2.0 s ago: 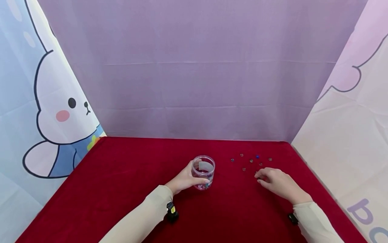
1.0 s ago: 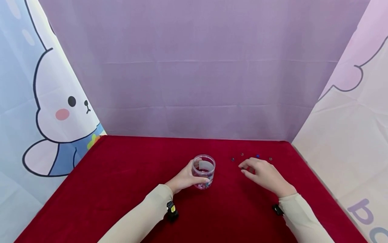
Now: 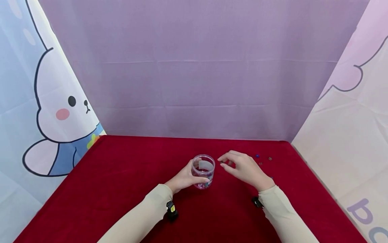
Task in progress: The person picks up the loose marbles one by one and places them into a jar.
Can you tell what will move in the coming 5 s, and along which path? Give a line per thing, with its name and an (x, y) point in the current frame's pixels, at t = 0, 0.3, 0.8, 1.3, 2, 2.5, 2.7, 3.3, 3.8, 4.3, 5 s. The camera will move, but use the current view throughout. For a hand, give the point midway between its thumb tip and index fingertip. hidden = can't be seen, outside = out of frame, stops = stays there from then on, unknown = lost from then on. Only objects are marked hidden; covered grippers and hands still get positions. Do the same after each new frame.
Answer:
clear glass marble: (219, 163) (214, 163) (205, 165) (204, 167) hidden hidden hidden hidden hidden hidden hidden
right hand: (220, 165) (213, 165) (206, 168) (203, 169) (202, 170) (204, 169) (206, 169) (217, 168) (227, 169) (240, 168) (253, 167)

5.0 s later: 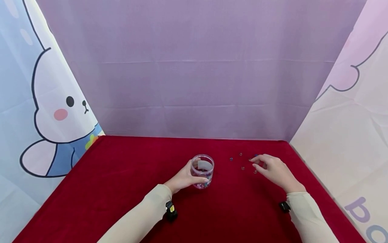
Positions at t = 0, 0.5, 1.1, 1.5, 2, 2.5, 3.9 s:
right hand: (252, 166) (263, 169) (269, 175) (270, 177) (269, 180) (269, 180) (265, 176)

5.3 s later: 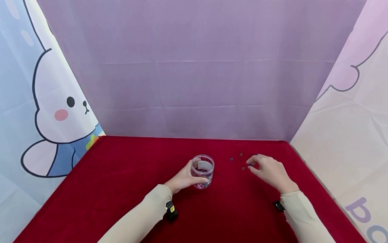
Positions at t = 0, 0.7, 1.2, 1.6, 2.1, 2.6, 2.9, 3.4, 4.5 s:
blue glass marble: (248, 165) (237, 163) (227, 161) (223, 160) (215, 161) (208, 163) (205, 166) hidden hidden
right hand: (248, 167) (236, 165) (226, 163) (222, 162) (213, 163) (206, 165) (203, 166) (204, 166) (217, 160)

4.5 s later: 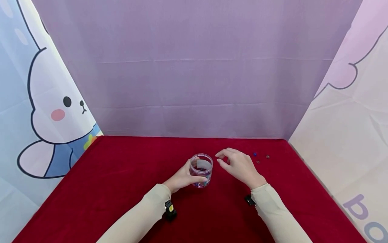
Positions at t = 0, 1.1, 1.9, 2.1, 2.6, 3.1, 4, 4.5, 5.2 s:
clear greenish glass marble: hidden hidden hidden (241, 166) (241, 168) (241, 168) (238, 164) (236, 161) (231, 157)
right hand: (216, 159) (235, 159) (239, 167) (239, 168) (240, 169) (240, 170) (237, 166) (235, 163) (230, 159)

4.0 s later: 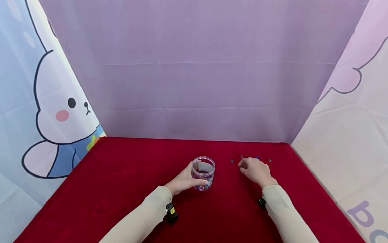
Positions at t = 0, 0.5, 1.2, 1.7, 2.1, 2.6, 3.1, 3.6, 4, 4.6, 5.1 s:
clear greenish glass marble: (240, 167) (237, 163) (232, 160) (225, 157) (217, 157) (212, 159) (210, 161) hidden hidden hidden hidden
right hand: (239, 169) (237, 166) (232, 162) (224, 159) (216, 160) (210, 161) (208, 163) (209, 162) (215, 162) (229, 162) (241, 163)

